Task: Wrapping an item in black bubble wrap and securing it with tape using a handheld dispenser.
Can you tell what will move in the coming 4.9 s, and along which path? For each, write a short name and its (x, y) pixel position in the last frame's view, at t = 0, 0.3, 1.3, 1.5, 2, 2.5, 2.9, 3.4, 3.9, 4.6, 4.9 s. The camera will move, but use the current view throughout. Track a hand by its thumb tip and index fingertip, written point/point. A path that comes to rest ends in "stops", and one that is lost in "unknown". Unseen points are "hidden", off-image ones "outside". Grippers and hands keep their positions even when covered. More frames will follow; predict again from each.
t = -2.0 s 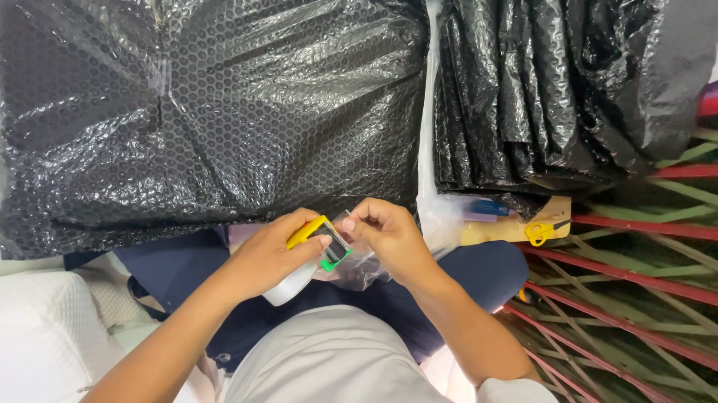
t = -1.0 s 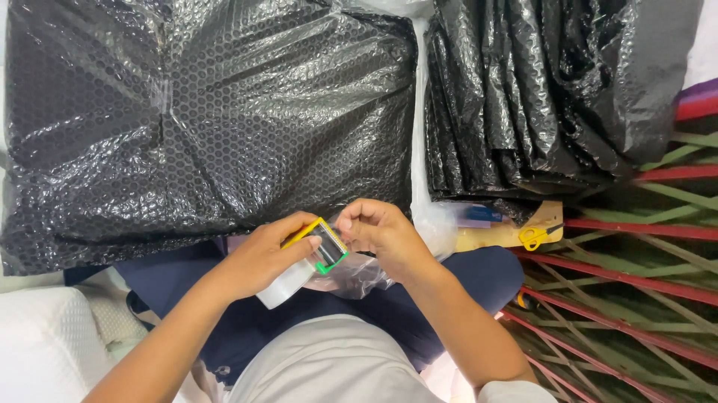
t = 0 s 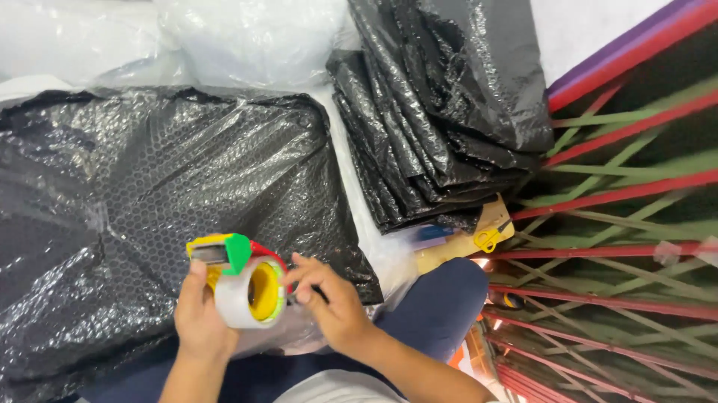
yellow, green and red tape dispenser: (242, 284) (322, 266) (510, 115) stops
black bubble-wrapped package: (151, 233) (151, 233) (174, 209) (180, 209) (181, 210) (184, 209) (181, 209) (180, 206) (186, 204) stops
piece of clear tape: hidden hidden hidden (387, 287) (385, 235) (396, 253) (373, 225) (367, 223) (367, 231) (347, 264) (347, 267)
left hand: (200, 264)/(228, 242) (274, 247)/(319, 233) (326, 279)/(326, 278) (324, 280)/(325, 275) (338, 293)/(338, 270) (355, 267)/(341, 259) (356, 265)/(345, 255) (351, 253)/(340, 251) (342, 246)/(336, 249) (344, 257)/(353, 273) (340, 270)/(343, 281)
right hand: (306, 285)/(304, 291) (367, 274)/(355, 275) (435, 261)/(428, 264) (401, 285)/(395, 286) (384, 233)/(375, 232) (396, 251)/(387, 249) (371, 222)/(365, 222) (365, 220)/(360, 221) (370, 223)/(366, 229) (347, 258)/(362, 249) (352, 260)/(360, 253)

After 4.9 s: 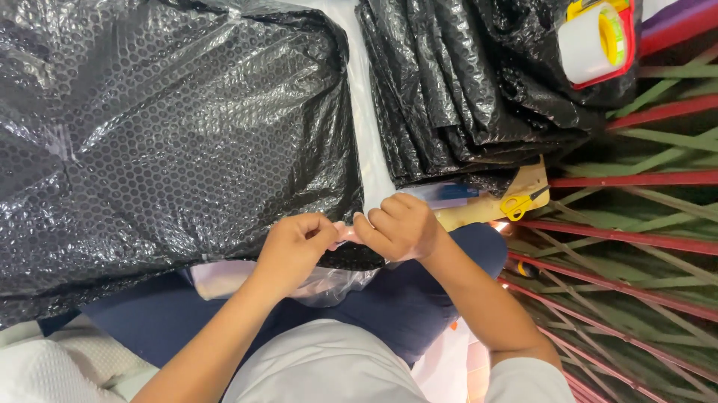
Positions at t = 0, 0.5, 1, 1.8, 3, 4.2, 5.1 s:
black bubble-wrapped package: (155, 137) (155, 137) (155, 137) (155, 137) (186, 134) (163, 135) (160, 134)
piece of clear tape: (342, 233) (337, 235) (335, 249) (341, 249) (376, 249) (359, 204) (357, 200)
left hand: (334, 233)/(337, 246) (325, 233)/(327, 243) (325, 250)/(324, 251) (331, 252)/(328, 255) (369, 253)/(370, 244) (353, 217)/(335, 215) (353, 212)/(334, 202)
right hand: (347, 228)/(358, 220) (335, 247)/(343, 218) (338, 253)/(334, 224) (341, 255)/(342, 227) (379, 246)/(385, 246) (358, 203)/(383, 194) (352, 200)/(383, 192)

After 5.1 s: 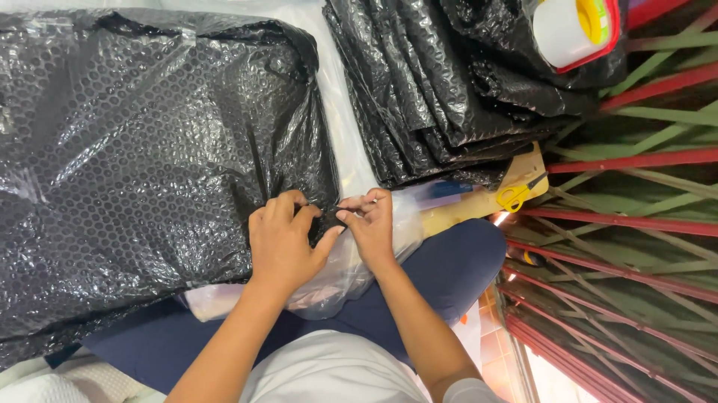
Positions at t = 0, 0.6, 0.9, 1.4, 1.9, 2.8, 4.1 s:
black bubble-wrapped package: (132, 166) (134, 163) (135, 164) (131, 166) (133, 165) (137, 164) (81, 182)
piece of clear tape: (342, 210) (340, 205) (357, 202) (329, 200) (325, 197) (325, 193) hidden
left hand: (335, 226)/(316, 218) (318, 211)/(313, 218) (317, 212)/(312, 217) (315, 211)/(310, 215) (315, 214)/(310, 216) (334, 227)/(322, 193) (252, 246)/(251, 206)
right hand: (336, 211)/(368, 201) (334, 208)/(364, 194) (357, 203)/(366, 205) (334, 202)/(341, 191) (327, 201)/(337, 193) (328, 196)/(339, 189) (306, 246)/(325, 196)

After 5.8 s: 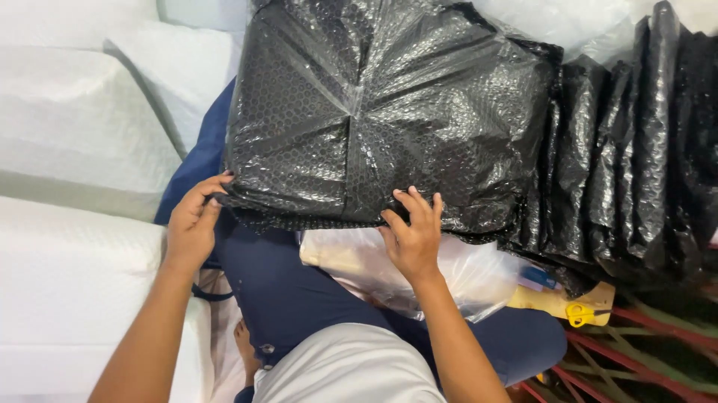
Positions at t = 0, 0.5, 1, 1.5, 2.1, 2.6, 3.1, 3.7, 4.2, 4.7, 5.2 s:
yellow, green and red tape dispenser: outside outside outside (573, 241) (417, 277) (410, 277) (415, 263) (397, 255) (383, 252) (373, 237) (367, 230)
piece of clear tape: hidden hidden hidden hidden hidden hidden hidden hidden (426, 224) (417, 208) (413, 206)
right hand: (379, 223)/(385, 215) (585, 241)/(609, 237) outside (586, 312)/(573, 289) (447, 272)/(462, 247) (441, 257)/(449, 262) (452, 239)/(458, 247) (431, 229)/(437, 235) (427, 225)/(426, 228) (418, 207)/(418, 211) (414, 197)/(414, 203)

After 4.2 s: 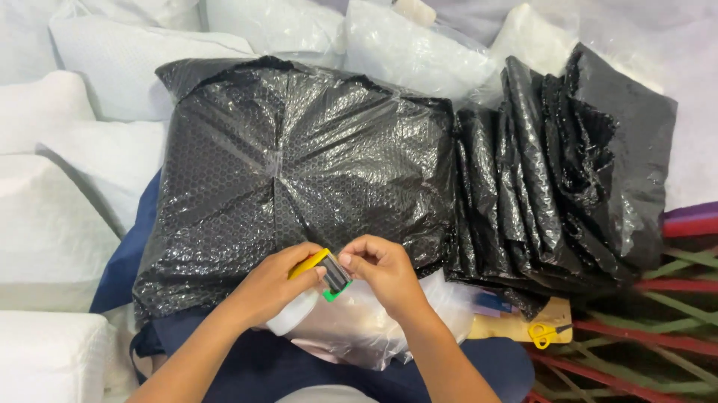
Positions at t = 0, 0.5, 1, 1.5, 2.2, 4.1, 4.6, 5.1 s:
yellow, green and red tape dispenser: (305, 291) (295, 278) (290, 273) (276, 267) (310, 206) (637, 195) stops
piece of clear tape: (340, 257) (336, 245) (331, 244) (320, 247) (354, 228) hidden (262, 233) (302, 223)
left hand: (320, 272)/(327, 270) (319, 257)/(326, 249) (314, 249)/(324, 245) (304, 246)/(315, 242) (290, 166)/(322, 168) (185, 200)/(167, 170) (133, 286)/(148, 237) (161, 285)/(136, 246)
right hand: (341, 258)/(341, 261) (336, 244)/(337, 248) (330, 235)/(333, 241) (316, 237)/(318, 242) (358, 228)/(352, 235) (674, 221)/(667, 241) (264, 232)/(264, 232) (304, 222)/(302, 225)

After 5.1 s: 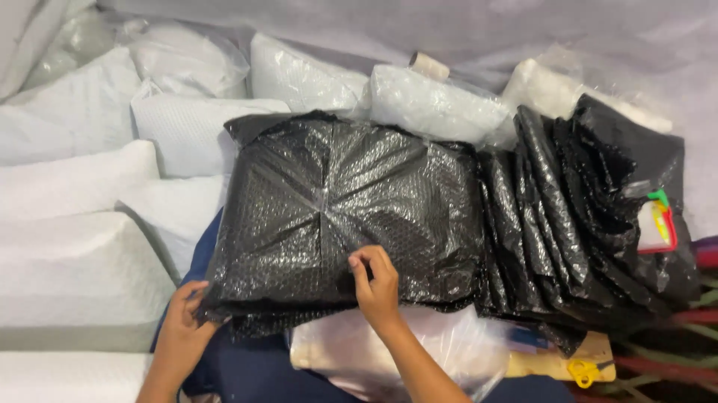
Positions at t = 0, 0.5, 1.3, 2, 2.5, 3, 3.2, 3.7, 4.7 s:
piece of clear tape: (351, 260) (317, 273) (330, 265) (315, 296) (336, 287) (355, 279) (348, 292) (338, 328) (301, 305)
left hand: (226, 318)/(207, 283) (209, 316)/(208, 296) (221, 315)/(224, 306) (311, 293)/(313, 291) (292, 260)/(293, 258) (348, 264)/(350, 262) (351, 282)/(350, 260) (340, 325)/(334, 285) (218, 306)/(215, 301)
right hand: (354, 259)/(351, 262) (318, 272)/(317, 272) (332, 261)/(327, 266) (317, 304)/(322, 292) (400, 271)/(407, 251) (372, 286)/(366, 280) (378, 280)/(352, 287) (342, 323)/(342, 319) (301, 309)/(303, 300)

